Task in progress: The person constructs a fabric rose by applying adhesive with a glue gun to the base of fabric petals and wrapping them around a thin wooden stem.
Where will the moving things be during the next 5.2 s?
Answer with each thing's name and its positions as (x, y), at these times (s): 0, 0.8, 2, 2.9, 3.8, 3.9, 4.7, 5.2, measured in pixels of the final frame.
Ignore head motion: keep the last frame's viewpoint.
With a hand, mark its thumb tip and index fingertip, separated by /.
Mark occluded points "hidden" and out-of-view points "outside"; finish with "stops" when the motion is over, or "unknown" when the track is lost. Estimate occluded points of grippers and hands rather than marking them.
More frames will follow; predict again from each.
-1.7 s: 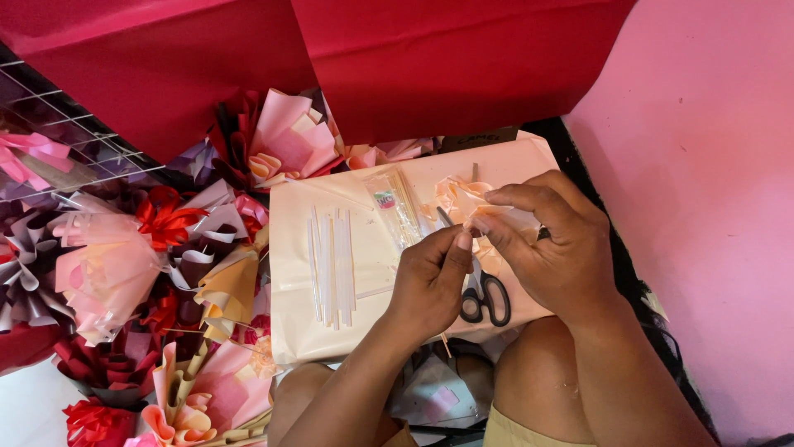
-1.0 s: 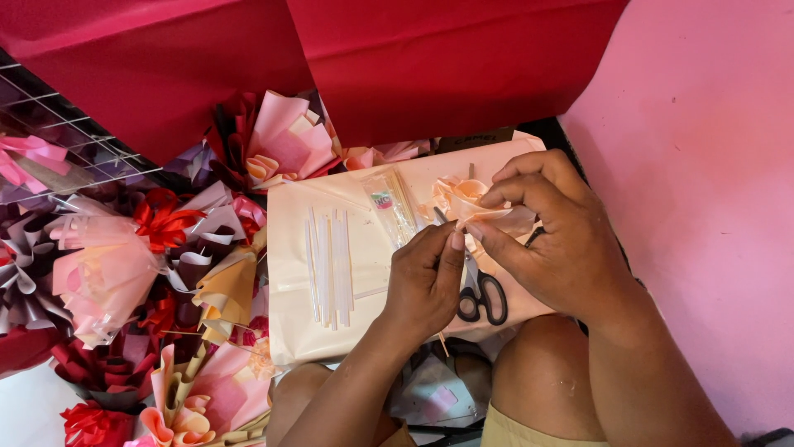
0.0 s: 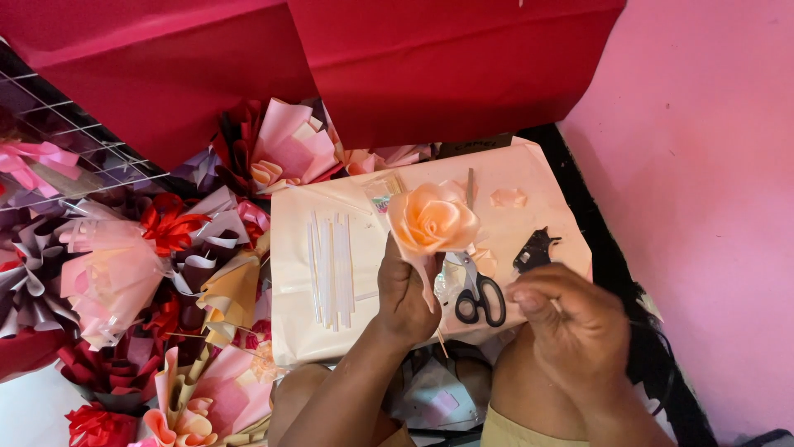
peach fabric rose on a wooden stem: (433, 221) (479, 260) (474, 269) (455, 276) (456, 269) (451, 267) (463, 269) (468, 260)
black hot glue gun: (536, 250) (536, 250) (536, 250) (600, 264) (593, 320) (597, 268) (551, 248) (551, 248)
left hand: (432, 253)/(426, 207) (445, 278)/(455, 312) (476, 298)/(469, 306) (487, 307)/(487, 259) (489, 301)/(486, 272) (489, 301)/(484, 274) (484, 295)/(477, 291) (462, 287)/(475, 287)
right hand: (518, 296)/(510, 298) (490, 310)/(502, 293) (503, 313)/(508, 303) (587, 300)/(585, 329) (592, 355)/(574, 284) (588, 291)/(585, 238) (495, 297)/(497, 289) (497, 288)/(494, 275)

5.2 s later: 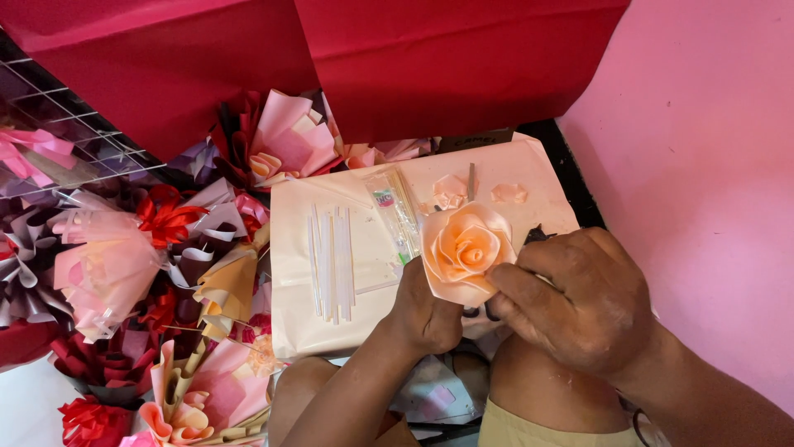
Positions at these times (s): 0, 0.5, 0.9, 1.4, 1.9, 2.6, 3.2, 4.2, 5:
peach fabric rose on a wooden stem: (468, 255) (468, 258) (462, 238) (440, 251) (463, 262) (435, 189) (472, 195) (450, 192) (429, 223)
black hot glue gun: (537, 236) (537, 236) (537, 236) (537, 236) (537, 236) (545, 251) (568, 223) (568, 222) (533, 253)
left hand: (462, 282)/(474, 281) (450, 277)/(457, 281) (462, 265)/(463, 245) (441, 261)/(438, 231) (450, 268)/(437, 275) (428, 216)/(441, 214) (463, 229)/(483, 229) (444, 221)/(464, 220) (406, 235)/(423, 245)
right hand: (497, 283)/(494, 269) (465, 314)/(514, 290) (579, 345)/(593, 340) (530, 221)/(522, 202) (510, 211)/(457, 193) (543, 280)/(575, 249) (548, 247)/(546, 278) (555, 241)/(572, 212) (502, 193)/(507, 186)

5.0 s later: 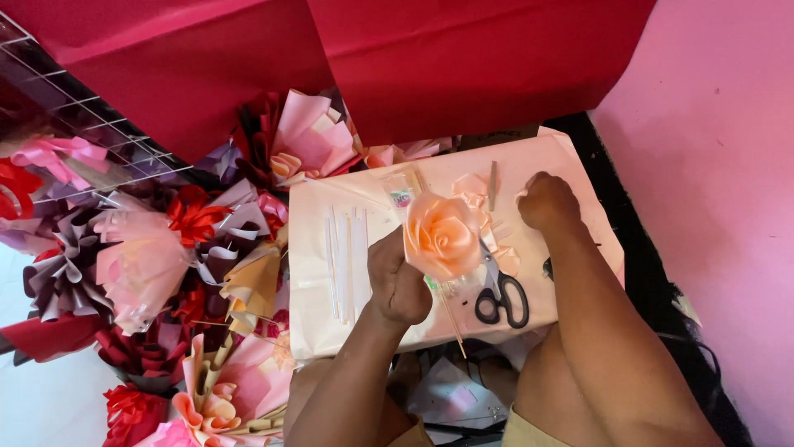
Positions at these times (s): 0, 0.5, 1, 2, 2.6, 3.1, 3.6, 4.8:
peach fabric rose on a wooden stem: (442, 236) (433, 190) (440, 193) (475, 203) (475, 204) (419, 206) (426, 263) (450, 213)
peach fabric petal: (521, 196) (532, 192) (481, 225) (509, 217) (509, 224) hidden hidden hidden
left hand: (418, 248)/(436, 258) (430, 222)/(454, 219) (461, 227)/(460, 226) (466, 226)/(479, 254) (462, 230)/(486, 247) (400, 238)/(402, 196) (400, 237)/(418, 222) (429, 239)/(455, 241)
right hand: (524, 197)/(530, 188) (518, 194)/(525, 163) (471, 230)/(480, 210) (482, 217)/(496, 200) (485, 221)/(499, 213) (519, 222)/(520, 232) (483, 280)/(507, 235) (468, 252)/(472, 246)

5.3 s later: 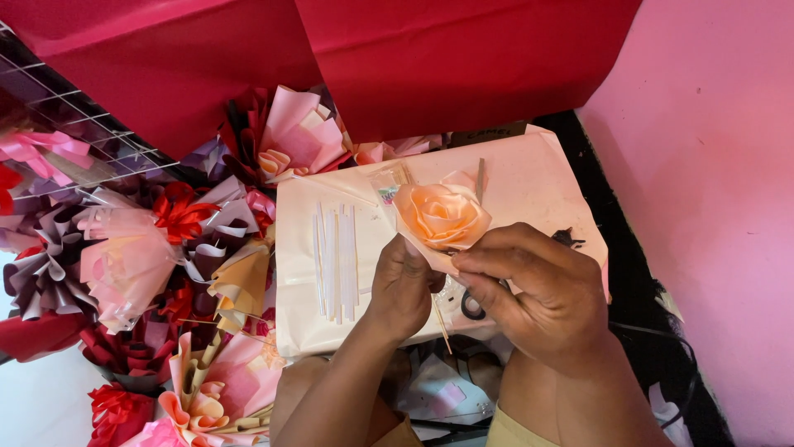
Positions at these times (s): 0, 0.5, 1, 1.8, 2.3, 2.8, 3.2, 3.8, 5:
peach fabric rose on a wooden stem: (442, 220) (448, 218) (448, 227) (456, 261) (451, 256) (451, 257) (470, 272) (484, 278) (483, 269)
black hot glue gun: (566, 240) (566, 240) (566, 240) (564, 238) (585, 316) (595, 307) (550, 244) stops
left hand: (411, 244)/(441, 260) (431, 265)/(460, 230) (443, 265)/(456, 246) (473, 265)/(456, 239) (436, 313)/(426, 289) (422, 327)/(413, 301) (394, 330)/(387, 300) (485, 298)/(476, 254) (496, 287)/(488, 255)
right hand: (459, 267)/(453, 261) (463, 258)/(466, 251) (470, 263)/(472, 256) (571, 260)/(594, 222) (591, 360)/(579, 265) (599, 352)/(580, 271) (556, 269)/(576, 223) (516, 311)/(525, 308) (539, 285)/(515, 298)

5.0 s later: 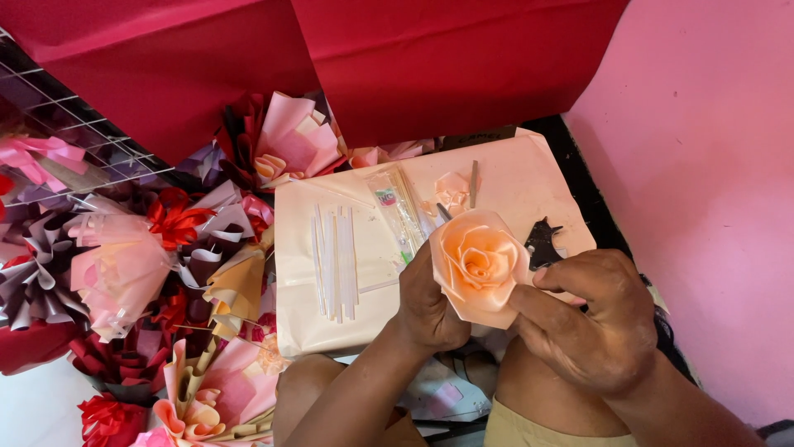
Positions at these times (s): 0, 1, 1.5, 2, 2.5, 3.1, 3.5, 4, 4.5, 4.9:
peach fabric rose on a wooden stem: (480, 267) (494, 307) (491, 296) (482, 307) (497, 298) (429, 223) (430, 207) (411, 195) (407, 186) (430, 177)
left hand: (494, 284)/(485, 253) (469, 303)/(481, 265) (467, 290)/(481, 269) (499, 303)/(455, 295) (496, 302)/(500, 269) (438, 255)/(439, 242) (432, 238)/(465, 230) (416, 219)/(451, 210) (411, 207)/(449, 203) (444, 218)/(470, 206)
right hand: (534, 281)/(512, 294) (533, 330)/(550, 319) (500, 299)/(502, 287) (527, 328)/(549, 305) (506, 303)/(501, 291) (573, 257)/(578, 232) (465, 310)/(463, 282) (476, 316)/(474, 318) (478, 324)/(476, 326) (480, 317)/(473, 318)

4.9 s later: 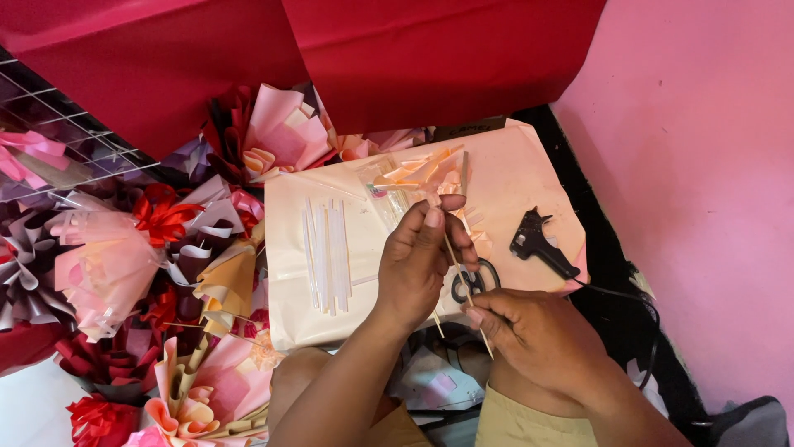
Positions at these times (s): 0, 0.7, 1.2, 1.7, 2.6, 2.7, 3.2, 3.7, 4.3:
peach fabric rose on a wooden stem: (421, 173) (448, 173) (474, 187) (472, 186) (512, 229) (510, 231) (511, 234) (515, 226) (516, 221)
black hot glue gun: (536, 241) (552, 234) (536, 244) (541, 246) (537, 233) (537, 233) hidden hidden hidden
left hand: (436, 214)/(462, 201) (446, 220)/(467, 200) (474, 236)/(491, 213) (471, 233)/(492, 211) (473, 248)/(477, 245) (473, 252)/(475, 246) (474, 252)/(476, 260) (472, 245)/(475, 237) (475, 243)/(474, 233)
right hand: (473, 313)/(466, 314) (538, 264)/(553, 230) (530, 284)/(549, 215) (533, 281)/(549, 218) (539, 243)/(522, 210) (534, 246)/(520, 215) (525, 245)/(508, 226) (526, 242)/(512, 220) (534, 235)/(518, 216)

